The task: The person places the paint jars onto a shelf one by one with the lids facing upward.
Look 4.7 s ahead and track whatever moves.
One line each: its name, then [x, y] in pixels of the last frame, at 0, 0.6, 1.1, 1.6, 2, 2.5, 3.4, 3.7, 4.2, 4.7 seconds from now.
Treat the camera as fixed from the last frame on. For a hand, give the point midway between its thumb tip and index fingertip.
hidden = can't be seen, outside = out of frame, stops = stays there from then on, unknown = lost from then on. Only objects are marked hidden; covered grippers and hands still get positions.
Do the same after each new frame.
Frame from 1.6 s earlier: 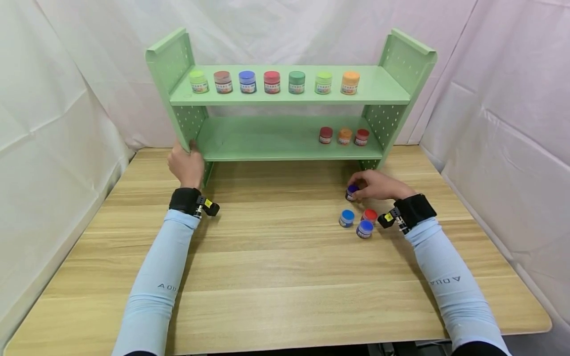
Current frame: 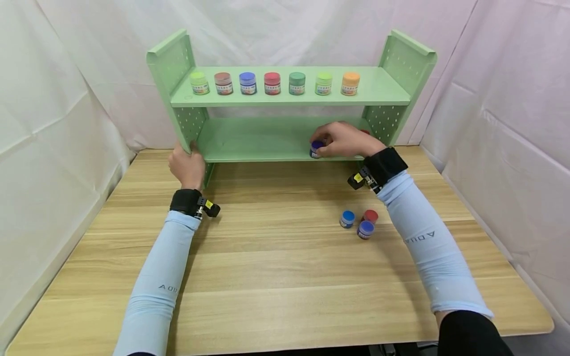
small dark purple paint jar: [317, 149] [310, 141] [307, 138] stops
right hand: [315, 148] [307, 138] [303, 134] [300, 133] [298, 131] [314, 142] [362, 202] [366, 207] [367, 213] [369, 216]

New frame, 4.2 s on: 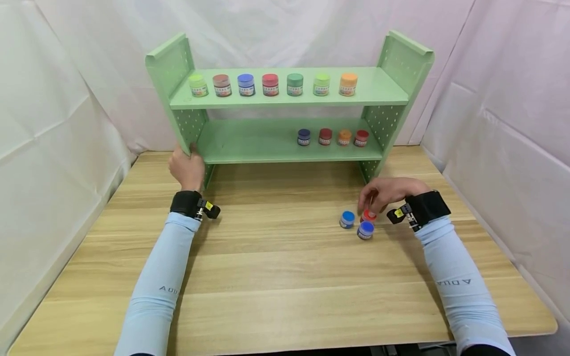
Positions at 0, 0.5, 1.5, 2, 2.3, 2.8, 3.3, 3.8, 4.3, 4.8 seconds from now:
small red paint jar: [369, 217] [367, 216] [360, 208] [355, 201] [352, 197] [350, 196] stops
right hand: [367, 213] [368, 216] [363, 206] [357, 200] [353, 195] [351, 195] stops

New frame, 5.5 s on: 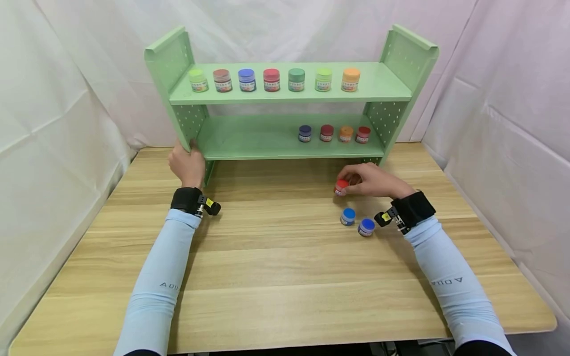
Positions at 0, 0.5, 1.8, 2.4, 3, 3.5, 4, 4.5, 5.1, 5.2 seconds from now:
small red paint jar: [341, 188] [325, 173] [285, 138] [281, 135] stops
right hand: [341, 188] [325, 174] [282, 135] [277, 131] [277, 121] [311, 141] [333, 196] [338, 209] [343, 216] [343, 216]

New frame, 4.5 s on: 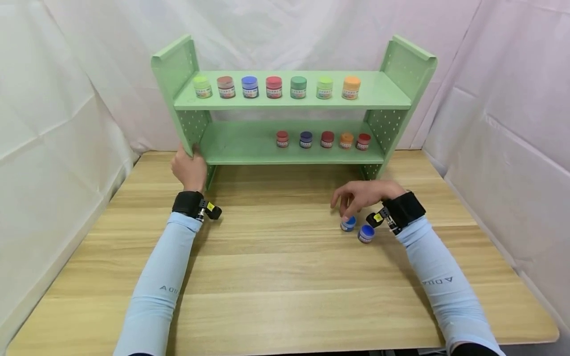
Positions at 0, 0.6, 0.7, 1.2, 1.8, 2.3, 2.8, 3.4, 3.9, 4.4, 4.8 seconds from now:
small light blue paint jar: [348, 222] [347, 222] [347, 222] [347, 221] [342, 210] [342, 199] stops
right hand: [338, 214] [343, 221] [343, 221] [343, 221] [341, 210] [339, 198] stops

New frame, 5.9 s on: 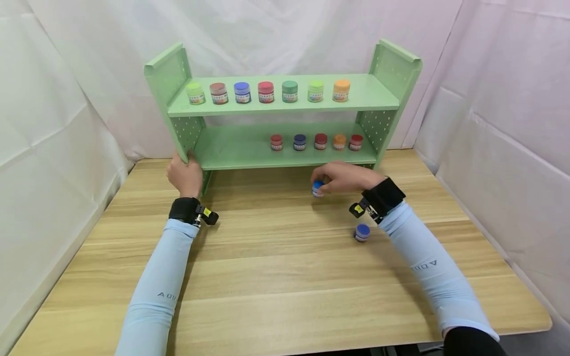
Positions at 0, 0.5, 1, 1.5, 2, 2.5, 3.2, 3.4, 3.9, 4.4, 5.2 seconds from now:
small light blue paint jar: [318, 189] [274, 163] [257, 152] [257, 147] stops
right hand: [315, 189] [270, 161] [253, 147] [251, 143] [249, 139] [248, 139] [266, 144] [282, 160] [317, 194] [338, 211] [362, 226]

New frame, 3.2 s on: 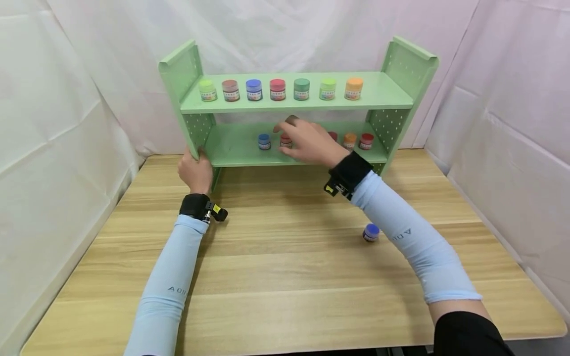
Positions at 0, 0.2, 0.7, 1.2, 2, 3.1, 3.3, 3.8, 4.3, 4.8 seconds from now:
small royal blue paint jar: [371, 232] [371, 232] [371, 232] [371, 232] [369, 232] [356, 214] [352, 211] [350, 207] [349, 199] [350, 199]
right hand: [277, 141] [293, 158] [327, 193] [348, 210] [372, 226] [358, 212] [354, 208] [353, 209] [350, 200] [351, 199]

